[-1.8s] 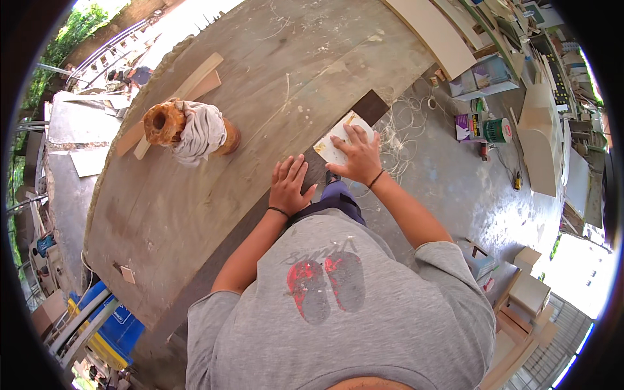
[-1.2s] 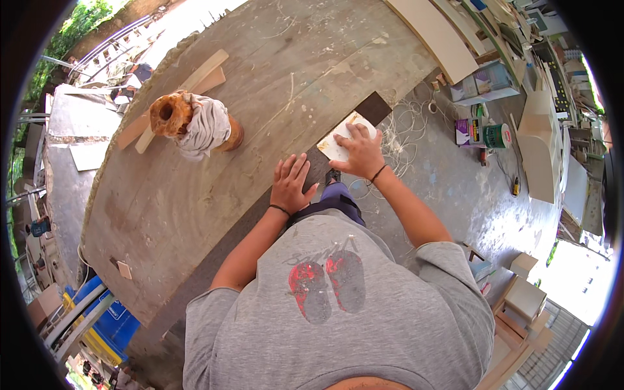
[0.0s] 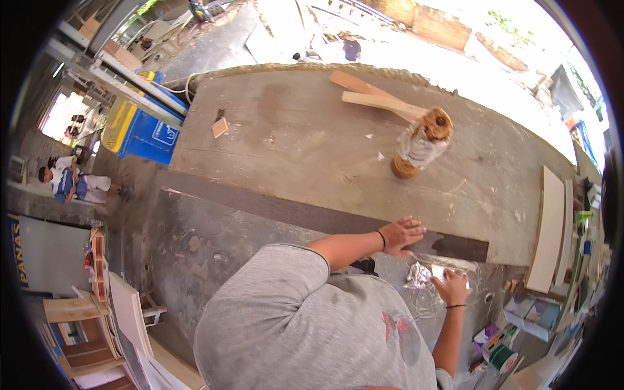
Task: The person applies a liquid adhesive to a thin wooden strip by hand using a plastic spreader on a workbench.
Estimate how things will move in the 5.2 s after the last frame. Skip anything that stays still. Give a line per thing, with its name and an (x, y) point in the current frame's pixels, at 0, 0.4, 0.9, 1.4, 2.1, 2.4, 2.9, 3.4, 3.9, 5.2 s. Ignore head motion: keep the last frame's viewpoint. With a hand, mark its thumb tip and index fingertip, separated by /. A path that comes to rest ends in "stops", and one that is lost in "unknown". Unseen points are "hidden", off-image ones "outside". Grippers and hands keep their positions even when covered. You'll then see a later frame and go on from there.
white plastic glue spreader: (449, 276) (434, 259) (426, 242) (431, 240) (431, 241) (432, 251) (418, 261) (418, 257) (395, 244) (404, 238)
left hand: (406, 255)/(420, 237) (383, 245)/(390, 220) (384, 243)/(387, 219) (386, 243)/(388, 218) (386, 243)/(388, 218) (386, 242)/(389, 218) (382, 246)/(388, 221) (349, 241)/(357, 221) stops
right hand: (431, 280)/(445, 271) (418, 269)/(434, 257) (400, 247)/(421, 235) (408, 243)/(427, 233) (408, 244)/(427, 232) (409, 256)/(426, 245) (409, 268)/(420, 259) (447, 272)/(427, 240) (371, 252)/(396, 237) (379, 244)/(401, 232)

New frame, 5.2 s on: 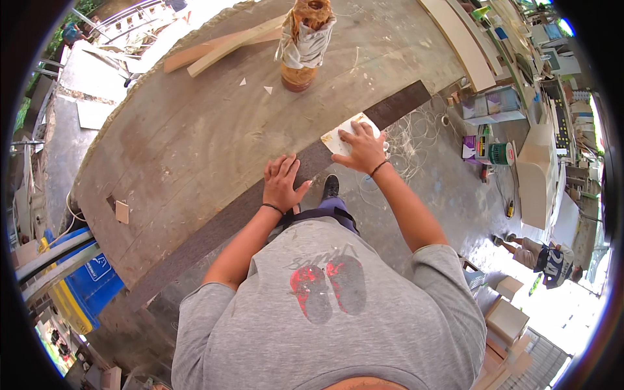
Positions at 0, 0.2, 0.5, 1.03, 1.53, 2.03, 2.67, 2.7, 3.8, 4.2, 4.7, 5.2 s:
white plastic glue spreader: (350, 136) (361, 143) (373, 166) (321, 158) (323, 155) (329, 154) (339, 159) (340, 160) (355, 146) (356, 155) (352, 147) (353, 150)
left hand: (307, 183)/(297, 163) (307, 183)/(297, 163) (308, 182)/(298, 162) (293, 193)/(284, 173) (294, 193)/(286, 173) (294, 193)/(286, 173) (296, 193)/(287, 173) (297, 193)/(288, 173) (292, 191)/(284, 172) (292, 191)/(284, 172) (291, 189)/(281, 171) (297, 183)/(279, 171)
right hand: (335, 160)/(342, 134) (346, 167)/(351, 144) (361, 185)/(367, 165) (304, 183)/(313, 155) (307, 180)/(315, 153) (312, 179)/(320, 151) (327, 186)/(332, 160) (328, 187)/(334, 161) (340, 171)/(346, 146) (343, 181)/(347, 158) (345, 175)/(347, 151) (344, 175)/(347, 150)

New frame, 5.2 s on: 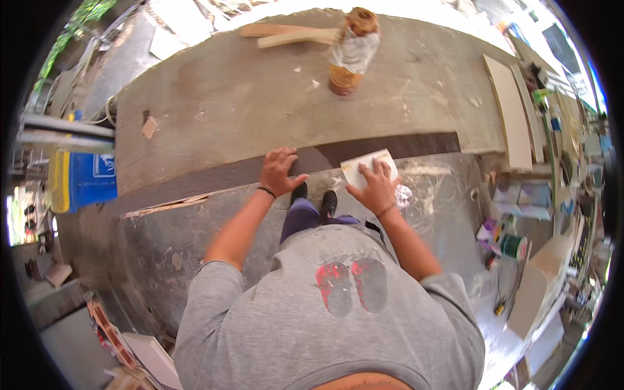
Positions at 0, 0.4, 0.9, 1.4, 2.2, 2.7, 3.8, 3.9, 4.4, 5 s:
white plastic glue spreader: (369, 170) (369, 169) (400, 184) (402, 188) (349, 166) (326, 178) (314, 183) (313, 184) (321, 176) (345, 136)
cloth-wrapped bottle of amber glue: (353, 53) (353, 53) (353, 53) (334, 46) (230, 155) (235, 165) (232, 145) (232, 145) (234, 143) (220, 146)
left hand: (306, 176)/(296, 158) (309, 175)/(299, 156) (361, 96)/(318, 61) (352, 49)/(324, 35) (236, 156)/(242, 120) (242, 187)/(240, 143) (231, 170)/(216, 113) (229, 170)/(216, 115) (231, 169)/(228, 118) (222, 165)/(226, 124)
right hand: (351, 188)/(363, 168) (351, 189)/(361, 169) (398, 189)/(398, 178) (415, 188)/(404, 176) (387, 151)/(343, 146) (355, 155)/(313, 160) (336, 155)/(289, 173) (335, 155)/(287, 172) (348, 147)/(294, 161) (388, 132)/(333, 117)

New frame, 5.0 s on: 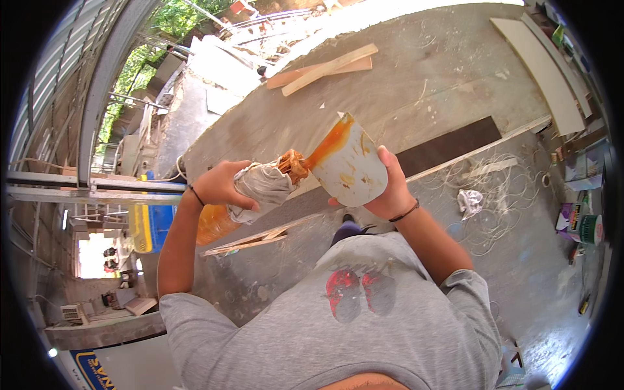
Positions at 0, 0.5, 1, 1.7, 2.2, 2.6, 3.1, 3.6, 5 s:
white plastic glue spreader: (347, 162) (290, 175) (360, 207) (359, 203) (359, 203) (363, 199) (363, 193) (379, 210) (331, 202)
cloth-wrapped bottle of amber glue: (253, 193) (235, 184) (222, 154) (219, 161) stops
left hand: (256, 207)/(258, 175) (257, 194)/(259, 163) (240, 158)/(230, 144) (244, 177)/(228, 166) (309, 226)/(307, 204) (312, 225)/(312, 206) unknown
right hand: (383, 146)/(335, 147) (331, 174)/(291, 155) (398, 235)/(370, 180) (340, 221)/(352, 199) (340, 222)/(355, 201) (345, 216)/(358, 197) (346, 210)/(358, 189) (361, 227)/(376, 210) (315, 220)/(327, 199)

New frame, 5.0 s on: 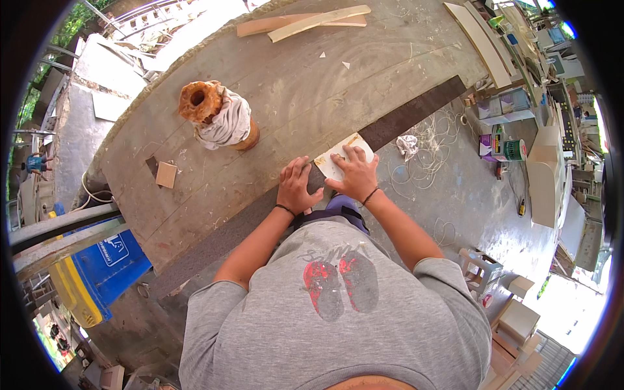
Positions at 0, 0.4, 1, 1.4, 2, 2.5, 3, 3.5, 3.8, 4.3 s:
white plastic glue spreader: (343, 159) (345, 158) (366, 176) (320, 183) (317, 176) (317, 177) (326, 183) (322, 209) (285, 203) (285, 200)
left hand: (319, 190)/(309, 167) (321, 190)/(311, 166) (316, 184)/(305, 160) (281, 209)/(266, 185) (284, 215)/(274, 194) (284, 216)/(275, 195) (285, 216)/(275, 194) (281, 223)/(265, 196) (257, 238)/(239, 215) (256, 236)/(243, 216)
right hand: (329, 184)/(335, 158) (329, 180)/(335, 154) (352, 194)/(356, 175) (308, 208)/(312, 180) (305, 202)/(310, 176) (304, 201)/(309, 175) (313, 208)/(318, 184) (306, 231)/(314, 208) (272, 228)/(276, 203) (271, 224)/(277, 199)

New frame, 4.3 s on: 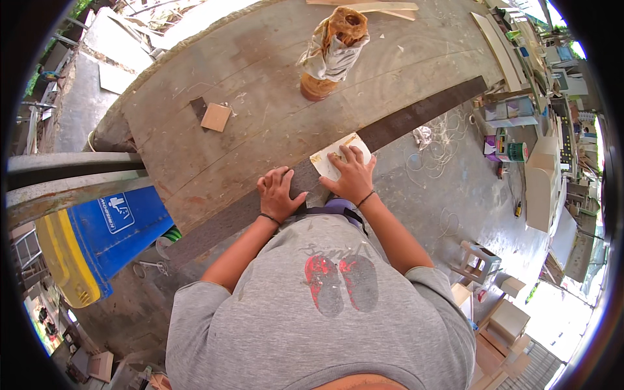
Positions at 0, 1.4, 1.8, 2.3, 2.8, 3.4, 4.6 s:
white plastic glue spreader: (340, 158) (346, 192) (317, 181) (315, 185) (311, 177) (313, 174) (278, 196)
left hand: (303, 195)/(292, 173) (274, 206)/(263, 183) (261, 213)/(255, 199) (268, 216)/(263, 205) (269, 215)/(263, 205) (270, 215)/(264, 205) (249, 228)/(242, 211)
right hand: (323, 181)/(331, 157) (332, 213)/(340, 190) (300, 206)/(308, 180) (299, 208)/(307, 182) (295, 199)/(302, 173) (298, 198)/(305, 173) (262, 221)/(267, 197)

